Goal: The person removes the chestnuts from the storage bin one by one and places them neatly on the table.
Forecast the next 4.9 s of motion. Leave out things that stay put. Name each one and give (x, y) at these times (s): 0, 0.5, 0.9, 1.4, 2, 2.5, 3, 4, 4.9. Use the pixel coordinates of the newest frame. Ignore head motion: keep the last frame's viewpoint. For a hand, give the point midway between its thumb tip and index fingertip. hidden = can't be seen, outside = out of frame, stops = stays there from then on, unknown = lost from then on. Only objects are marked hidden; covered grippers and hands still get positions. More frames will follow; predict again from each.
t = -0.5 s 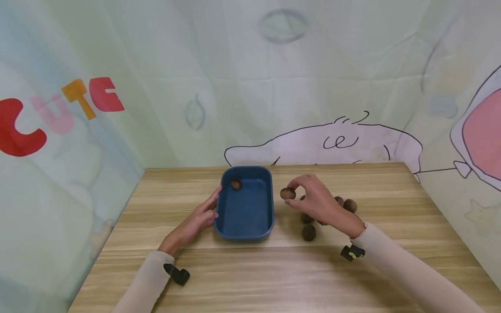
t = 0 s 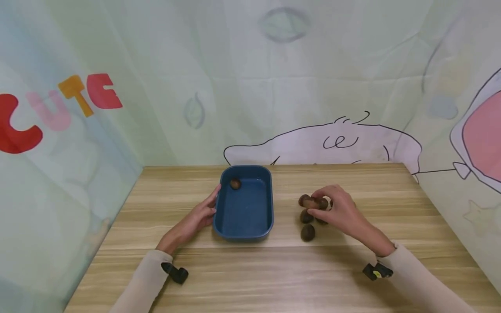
brown chestnut: (312, 204) (320, 216) (321, 224) (324, 231) (327, 233) (326, 234) (326, 234) (326, 234) hidden
right hand: (300, 203) (309, 215) (312, 222) (315, 230) (315, 232) (312, 211) (288, 194) (245, 184) (230, 183)

